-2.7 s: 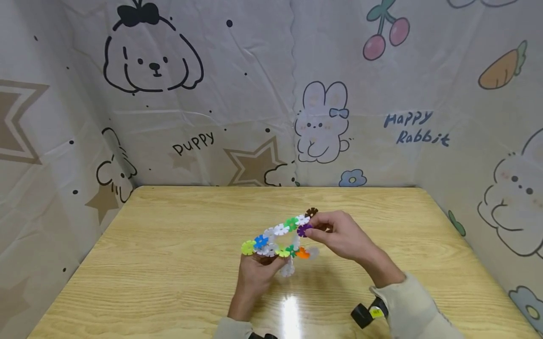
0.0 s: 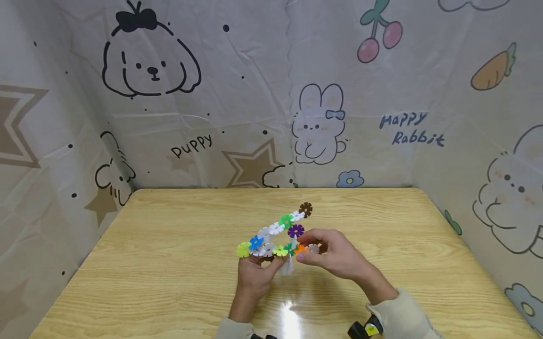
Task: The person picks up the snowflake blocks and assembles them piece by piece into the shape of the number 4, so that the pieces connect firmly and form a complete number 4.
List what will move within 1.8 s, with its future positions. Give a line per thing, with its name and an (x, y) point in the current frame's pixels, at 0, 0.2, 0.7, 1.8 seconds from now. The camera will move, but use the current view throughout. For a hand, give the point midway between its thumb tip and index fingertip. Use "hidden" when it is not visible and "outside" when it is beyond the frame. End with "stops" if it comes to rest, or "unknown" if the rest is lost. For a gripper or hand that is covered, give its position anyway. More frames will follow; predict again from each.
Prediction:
multicolored snowflake block assembly: (272, 244) (275, 245) (277, 243) (282, 252)
left hand: (282, 246) (284, 246) (287, 249) (271, 250)
right hand: (296, 247) (295, 249) (299, 249) (302, 258)

